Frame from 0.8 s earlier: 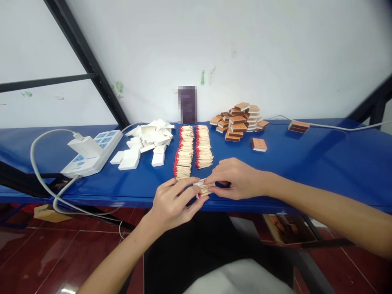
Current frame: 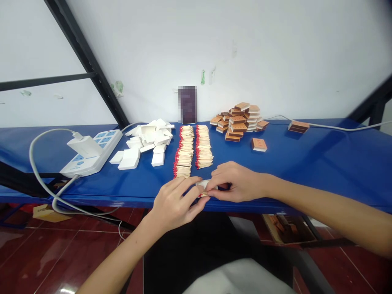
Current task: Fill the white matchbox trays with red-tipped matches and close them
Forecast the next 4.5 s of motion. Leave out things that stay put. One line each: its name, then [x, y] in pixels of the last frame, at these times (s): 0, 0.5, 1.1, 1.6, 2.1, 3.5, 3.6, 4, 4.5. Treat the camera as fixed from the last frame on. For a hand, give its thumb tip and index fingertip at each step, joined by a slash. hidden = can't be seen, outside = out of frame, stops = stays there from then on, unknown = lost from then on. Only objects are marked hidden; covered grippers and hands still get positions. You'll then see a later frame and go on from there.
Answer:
right hand: [210, 193]/[211, 197] [209, 193]/[208, 193] [214, 181]/[216, 185] [212, 168]/[208, 168] [211, 170]/[207, 170] [213, 169]/[207, 169] stops

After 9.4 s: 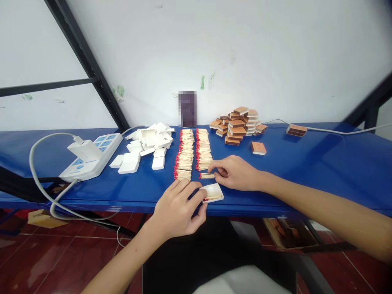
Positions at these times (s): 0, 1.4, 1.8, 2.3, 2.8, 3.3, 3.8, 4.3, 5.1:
right hand: [218, 175]/[209, 175] [209, 177]/[208, 176] [213, 178]/[210, 180] [212, 179]/[209, 178] [211, 178]/[212, 179] [211, 177]/[211, 179] [214, 177]/[212, 180] [211, 175]/[210, 177] [214, 179]/[201, 183]

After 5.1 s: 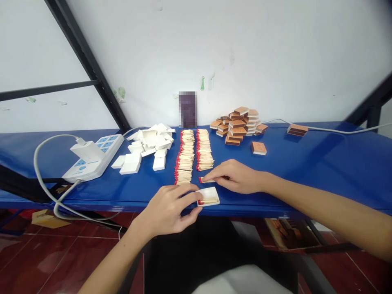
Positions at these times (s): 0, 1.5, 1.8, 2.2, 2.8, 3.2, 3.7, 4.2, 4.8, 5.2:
right hand: [215, 179]/[201, 183] [213, 171]/[204, 172] [213, 174]/[207, 178] [215, 171]/[205, 171] [214, 172]/[204, 172] [215, 172]/[202, 170] [214, 173]/[205, 174] [213, 174]/[205, 174] [215, 172]/[212, 174] [214, 174]/[213, 175]

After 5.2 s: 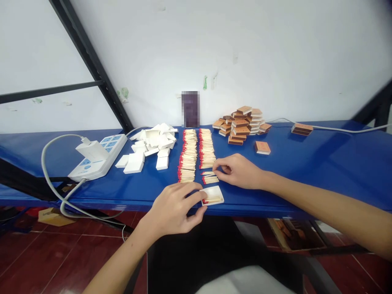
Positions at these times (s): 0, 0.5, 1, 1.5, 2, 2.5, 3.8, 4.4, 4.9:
bunch of red-tipped matches: [210, 178] [209, 178] [210, 176] [211, 179] [212, 177] [211, 177] [211, 174] [207, 192] [208, 192]
left hand: [203, 205]/[207, 199] [202, 205]/[207, 198] [201, 205]/[207, 199] [202, 205]/[207, 199] [202, 206]/[206, 199] [202, 206]/[206, 199] [201, 205]/[199, 200] [200, 204]/[197, 198] [201, 204]/[201, 195]
right hand: [218, 173]/[216, 175] [211, 178]/[206, 173] [211, 184]/[208, 174] [214, 181]/[217, 178] [217, 184]/[223, 181] [217, 183]/[222, 178] [219, 180]/[220, 177] [214, 198]/[220, 191] [213, 192]/[220, 192]

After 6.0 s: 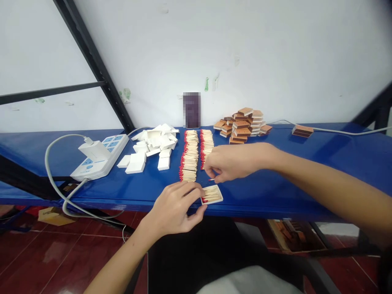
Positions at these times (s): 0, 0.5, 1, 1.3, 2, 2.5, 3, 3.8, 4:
a few red-tipped matches: hidden hidden hidden [208, 167] [209, 172] [208, 175] stops
right hand: [217, 180]/[217, 181] [223, 186]/[225, 188] [219, 180]/[219, 183] [216, 162]/[217, 163] [212, 173]/[213, 175] [217, 178]/[217, 180] [216, 173]/[217, 175] stops

